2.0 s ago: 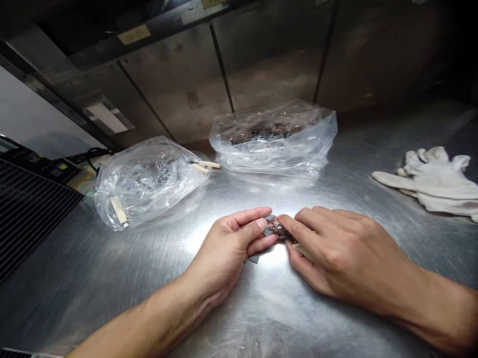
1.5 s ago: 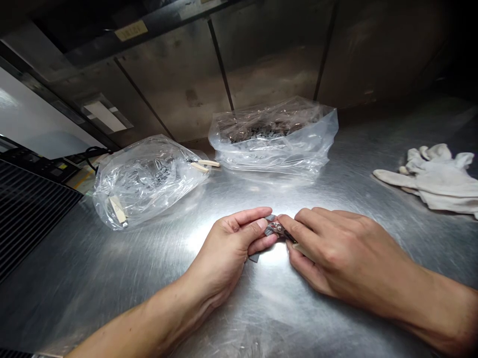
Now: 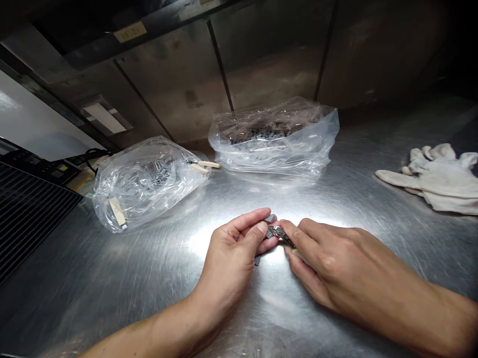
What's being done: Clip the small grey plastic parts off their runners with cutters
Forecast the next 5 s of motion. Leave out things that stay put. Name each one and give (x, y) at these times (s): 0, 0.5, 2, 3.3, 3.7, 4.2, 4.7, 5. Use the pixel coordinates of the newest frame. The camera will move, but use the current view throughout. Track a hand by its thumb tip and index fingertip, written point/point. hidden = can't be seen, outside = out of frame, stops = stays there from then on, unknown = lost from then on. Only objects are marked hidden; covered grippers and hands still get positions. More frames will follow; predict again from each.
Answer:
small cutters with cream handles: (287, 240) (286, 240) (289, 243) (306, 231) (296, 213) (306, 202) (304, 210) (322, 185)
small grey square plastic part: (269, 233) (269, 233) (269, 234) (267, 231) (237, 196) hidden hidden hidden
left hand: (269, 223)/(269, 211) (268, 223)/(268, 212) (270, 223)/(272, 212) (264, 220)/(268, 212) (239, 188)/(240, 182) (292, 131)/(286, 139) (306, 186)/(293, 212) (277, 186)/(273, 153)
right hand: (297, 247)/(280, 233) (295, 248)/(280, 237) (293, 249)/(283, 242) (301, 236)/(293, 234) (303, 220)/(296, 219) (311, 209)/(301, 194) (309, 218)/(300, 204) (323, 191)/(316, 185)

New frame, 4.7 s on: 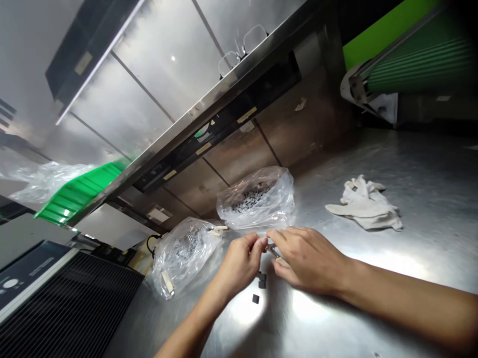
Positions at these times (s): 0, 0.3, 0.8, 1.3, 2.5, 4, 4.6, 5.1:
small cutters with cream handles: (276, 253) (285, 230) (274, 226) (277, 241) (278, 260) (274, 265) stops
left hand: (266, 238)/(266, 256) (249, 242)/(247, 221) (252, 275)/(261, 267) (258, 278)/(266, 273) (252, 260)/(256, 257) (260, 265)/(259, 254) (263, 267)/(260, 259) (264, 267)/(262, 260)
right hand: (279, 258)/(273, 248) (285, 235)/(284, 231) (273, 232)/(266, 226) (275, 249)/(272, 244) (274, 269)/(270, 253) (274, 270)/(273, 252) (276, 270)/(277, 254) (276, 272)/(279, 259)

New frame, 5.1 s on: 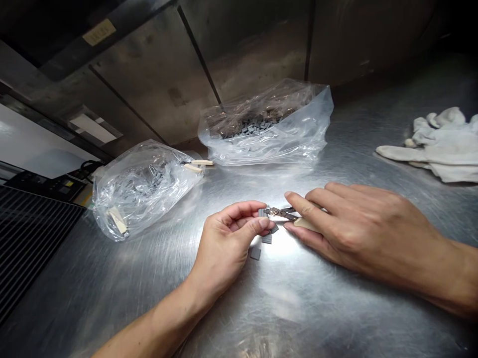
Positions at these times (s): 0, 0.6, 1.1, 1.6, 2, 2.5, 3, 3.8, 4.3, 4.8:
small cutters with cream handles: (291, 218) (292, 218) (292, 218) (291, 218) (293, 218) (295, 221) (296, 221) (300, 213) (295, 217) (297, 209)
right hand: (294, 225)/(294, 208) (295, 227)/(293, 210) (293, 223)/(290, 202) (296, 222)/(296, 208) (298, 224)/(296, 210) (297, 227)/(294, 213) (300, 226)/(309, 222) (303, 219)/(313, 218) (301, 222)/(306, 213) (299, 217)/(308, 208)

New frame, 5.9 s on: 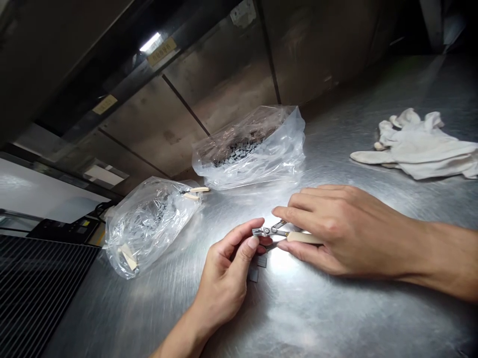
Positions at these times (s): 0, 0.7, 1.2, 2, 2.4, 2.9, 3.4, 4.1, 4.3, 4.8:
small cutters with cream handles: (284, 233) (283, 233) (287, 234) (289, 234) (288, 235) (288, 235) (288, 235) (289, 224) (291, 232) (291, 236)
left hand: (258, 237)/(264, 221) (259, 236)/(264, 220) (260, 236)/(266, 220) (259, 238)/(266, 221) (261, 237)/(266, 222) (261, 239)/(267, 222) (261, 237)/(268, 224) (261, 237)/(264, 225) (262, 237)/(266, 225) (269, 242)/(272, 229)
right hand: (286, 239)/(283, 226) (286, 240)/(286, 229) (288, 241)/(289, 232) (293, 240)/(292, 231) (291, 242)/(295, 236) (289, 244)/(293, 237) (288, 244)/(296, 239) (289, 234)/(287, 221) (292, 242)/(295, 233) (293, 246)/(293, 237)

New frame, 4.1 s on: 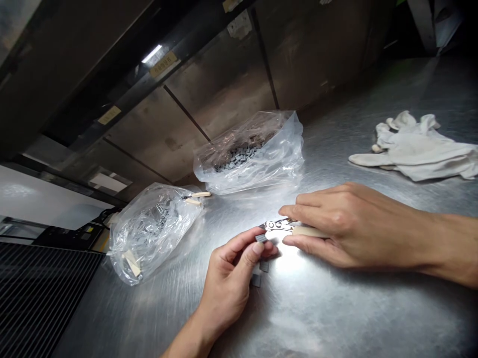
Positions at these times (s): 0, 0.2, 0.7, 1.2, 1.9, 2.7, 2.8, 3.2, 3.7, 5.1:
small cutters with cream handles: (290, 228) (292, 236) (292, 240) (294, 244) (295, 245) (290, 223) (291, 222) (292, 224) (293, 224) (284, 230)
small grey square plastic part: (261, 239) (261, 239) (264, 244) (266, 248) (267, 250) (270, 251) (268, 248) (257, 240) (256, 243) (246, 231)
left hand: (263, 241)/(266, 229) (264, 242)/(268, 229) (270, 247)/(273, 234) (271, 250)/(279, 240) (270, 252)/(281, 240) (274, 254)/(278, 244) (274, 255)/(273, 242) (262, 244)/(257, 231) (266, 249)/(256, 242) (248, 234)/(249, 225)
right hand: (290, 238)/(288, 225) (293, 246)/(296, 237) (294, 250)/(294, 240) (298, 255)/(292, 244) (299, 257)/(302, 248) (293, 235)/(294, 229) (292, 230)/(293, 221) (293, 233)/(298, 226) (294, 234)/(298, 225) (285, 241)/(276, 217)

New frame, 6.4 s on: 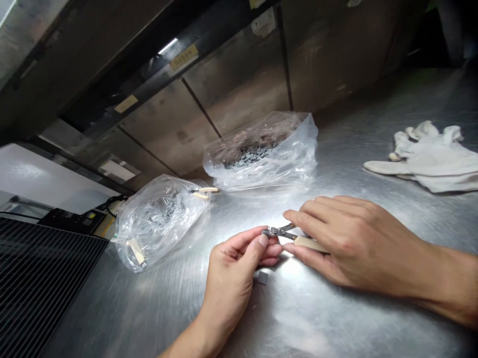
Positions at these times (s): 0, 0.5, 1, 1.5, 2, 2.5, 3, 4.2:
small cutters with cream handles: (291, 235) (291, 235) (291, 235) (292, 237) (298, 218) (292, 234) (300, 229) (300, 234)
small grey square plastic part: (265, 233) (265, 232) (266, 232) (266, 233) (252, 226) (245, 222) (256, 249) hidden
left hand: (269, 234)/(271, 229) (270, 235)/(271, 231) (271, 234)/(271, 231) (272, 235)/(273, 232) (257, 225)/(256, 224) (248, 222)/(247, 223) (261, 231)/(271, 235) (267, 237)/(275, 230)
right hand: (291, 244)/(286, 222) (291, 244)/(285, 221) (292, 245)/(285, 223) (292, 245)/(289, 232) (295, 226)/(296, 215) (288, 247)/(280, 233) (282, 241)/(282, 228) (306, 233)/(293, 228)

